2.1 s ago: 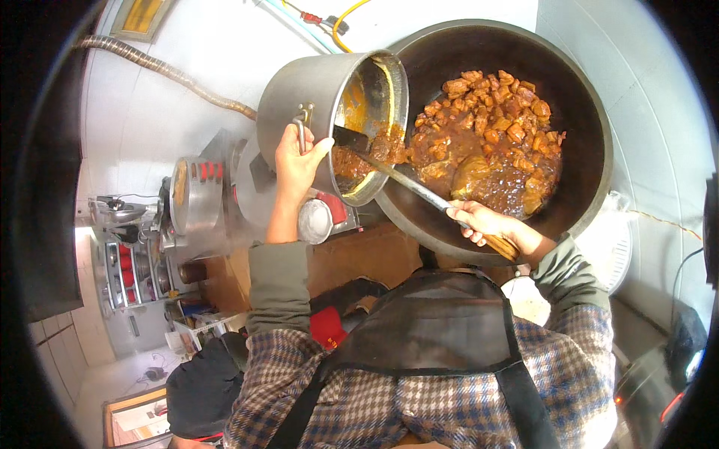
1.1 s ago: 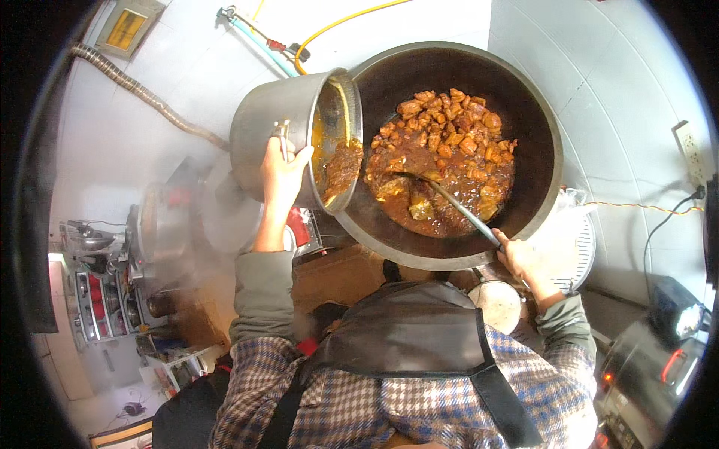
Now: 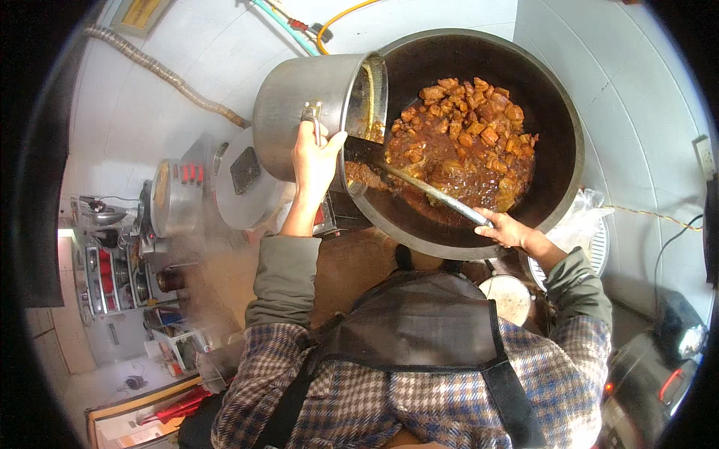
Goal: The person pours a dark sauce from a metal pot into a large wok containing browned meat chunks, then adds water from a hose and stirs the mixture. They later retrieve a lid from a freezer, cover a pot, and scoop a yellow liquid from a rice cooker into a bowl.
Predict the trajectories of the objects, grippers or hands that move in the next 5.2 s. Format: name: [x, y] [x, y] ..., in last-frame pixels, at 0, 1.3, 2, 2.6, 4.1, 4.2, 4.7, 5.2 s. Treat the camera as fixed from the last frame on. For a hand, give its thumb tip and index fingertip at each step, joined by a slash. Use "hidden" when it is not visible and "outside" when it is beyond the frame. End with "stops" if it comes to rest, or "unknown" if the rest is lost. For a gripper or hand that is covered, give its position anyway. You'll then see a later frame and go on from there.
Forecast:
metal pot with side handles: [320, 121] [322, 123] [327, 119] [344, 118] [314, 118] [316, 117] [314, 119] [321, 117]
long metal spatula with wooden handle: [438, 195] [436, 165] [437, 213] [475, 206] [443, 165] [440, 145] [405, 158] [408, 186]
left hand: [345, 135]/[324, 136] [317, 143]/[298, 149] [335, 122]/[316, 126] [299, 127]/[290, 127] [322, 106]/[303, 101] [323, 102]/[303, 99] [314, 119]/[294, 117] [322, 108]/[304, 108]
right hand: [477, 232]/[474, 209] [470, 214]/[478, 195] [464, 250]/[467, 236] [487, 254]/[494, 235] [492, 195]/[492, 180] [489, 180]/[482, 165] [449, 186]/[444, 175] [437, 214]/[427, 206]

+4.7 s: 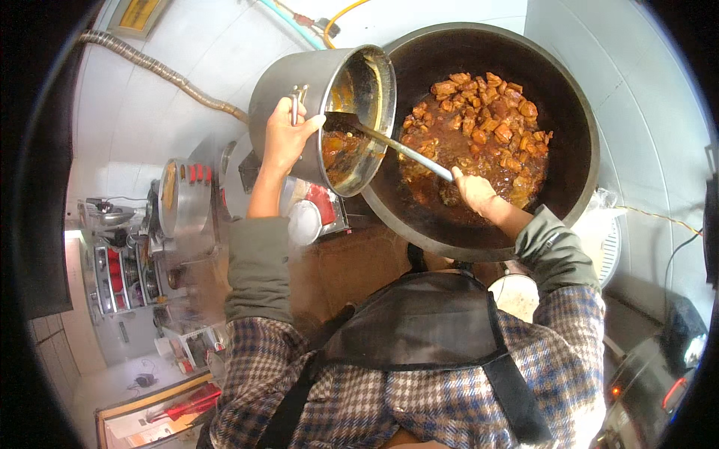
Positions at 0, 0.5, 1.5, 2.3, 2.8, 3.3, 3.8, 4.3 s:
metal pot with side handles: [322, 119] [329, 117] [310, 132] [303, 133] [309, 134] [302, 142] stops
long metal spatula with wooden handle: [418, 157] [422, 188] [499, 188] [414, 91] [401, 136] [383, 157] [370, 171] [391, 198]
left hand: [322, 119]/[301, 117] [331, 108]/[311, 108] [218, 144]/[226, 154] [216, 132]/[223, 145] [222, 135]/[228, 147] [216, 161]/[225, 172] [218, 165]/[229, 176] [225, 159]/[235, 171]
right hand: [463, 185]/[458, 175] [452, 218]/[442, 209] [557, 254]/[554, 226] [460, 124]/[441, 96] [462, 151]/[435, 126] [441, 195]/[418, 165] [416, 205]/[399, 177] [440, 221]/[421, 200]

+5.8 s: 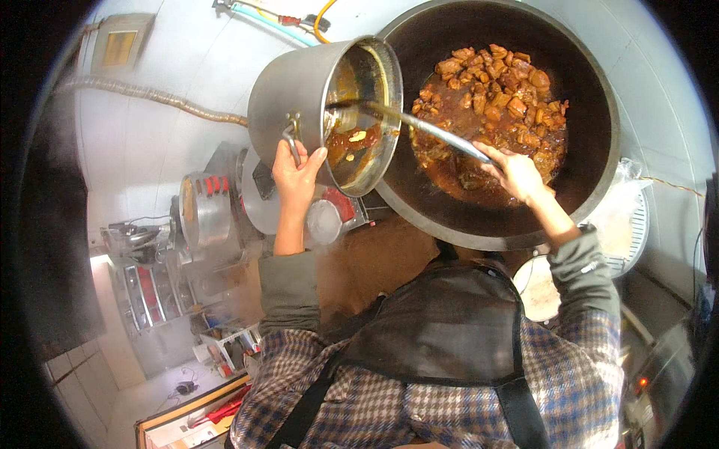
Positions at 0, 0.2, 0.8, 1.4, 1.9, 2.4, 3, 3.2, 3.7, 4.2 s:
metal pot with side handles: [326, 114] [326, 113] [323, 107] [333, 104] [334, 101] [324, 106] [321, 102] [325, 97] [319, 101] [317, 106]
long metal spatula with wooden handle: [438, 132] [442, 122] [437, 142] [440, 163] [480, 166] [455, 114] [463, 159] [468, 158] [499, 139] [476, 149]
left hand: [323, 148]/[303, 153] [324, 149]/[306, 156] [323, 138]/[306, 145] [340, 131]/[320, 138] [336, 124]/[317, 131] [329, 128]/[311, 137] [337, 101]/[317, 110] [341, 92]/[321, 100] [334, 96]/[314, 105] [326, 106]/[306, 117]
right hand: [484, 168]/[477, 144] [474, 152]/[471, 131] [476, 170]/[470, 151] [470, 179]/[460, 173] [534, 206]/[525, 189] [500, 159]/[501, 134] [508, 193]/[510, 176] [520, 197]/[515, 183] [564, 192]/[557, 172] [540, 188]/[534, 172]

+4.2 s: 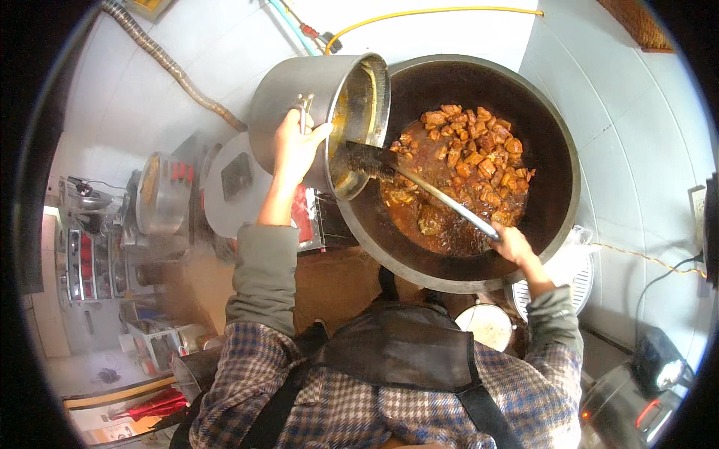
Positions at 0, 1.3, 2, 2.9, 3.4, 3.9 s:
metal pot with side handles: [321, 123] [305, 140] [192, 321] [145, 325] [126, 301] [127, 252]
long metal spatula with wooden handle: [444, 199] [504, 222] [453, 222] hidden hidden hidden
left hand: [330, 126]/[308, 130] [248, 157]/[240, 164] [170, 314]/[171, 315] [158, 316]/[160, 318] [128, 295]/[129, 295] [123, 278]/[126, 274]
right hand: [495, 243]/[492, 228] [541, 257]/[538, 237] [488, 240]/[491, 220] [219, 231]/[216, 229] [188, 255]/[190, 254] [164, 251]/[165, 249]

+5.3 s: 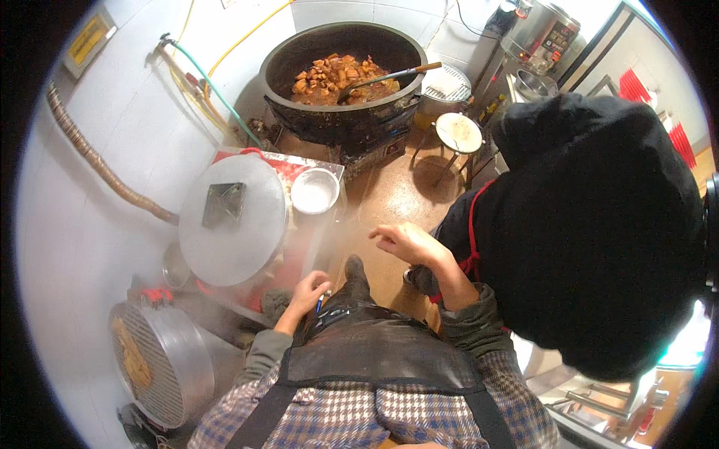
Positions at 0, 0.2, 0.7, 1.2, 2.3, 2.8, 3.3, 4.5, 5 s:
light turquoise water hose: [219, 95] [219, 95] [219, 95] [219, 95] [257, 70] [264, 52] [264, 94] [296, 85] [289, 91]
left hand: [328, 284]/[326, 279] [367, 242]/[366, 236] [337, 189]/[339, 187] [294, 124]/[279, 129] [214, 57]/[220, 57] [208, 30]/[218, 35] [149, 47]/[131, 64] [345, 101]/[338, 100] [343, 101]/[334, 103]
right hand: [378, 241]/[373, 233] [365, 180]/[360, 174] [416, 160]/[413, 157] [425, 56]/[423, 53] [314, 26]/[304, 38] [303, 67]/[299, 64] [353, 83]/[356, 79] [456, 136]/[453, 130] [466, 169]/[464, 167]

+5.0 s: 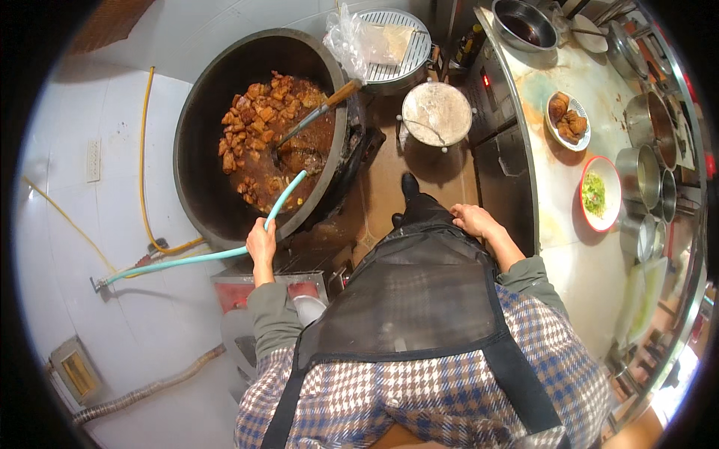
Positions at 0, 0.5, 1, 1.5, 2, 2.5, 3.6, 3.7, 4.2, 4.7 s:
long metal spatula with wooden handle: [315, 114] [315, 114] [315, 114] [315, 114] [315, 114] [307, 132] [311, 126] stops
light turquoise water hose: [219, 256] [213, 268] [214, 270] [218, 270] [225, 266] [216, 261] [224, 259] [221, 260] [212, 261] [215, 256]
left hand: [272, 220]/[266, 224] [274, 229]/[269, 234] [275, 231]/[272, 237] [274, 230]/[270, 237] [280, 230]/[275, 235] [282, 225]/[277, 229] [268, 228]/[262, 232] [268, 228]/[261, 232] [269, 234]/[262, 237] [272, 233]/[265, 234]
right hand: [455, 221]/[454, 211] [445, 215]/[442, 204] [409, 168]/[402, 160] [398, 153]/[388, 149] [353, 99]/[339, 95] [358, 117]/[339, 106] [409, 86]/[401, 77] [411, 87]/[402, 76] [396, 109]/[396, 104] [355, 63]/[368, 67]

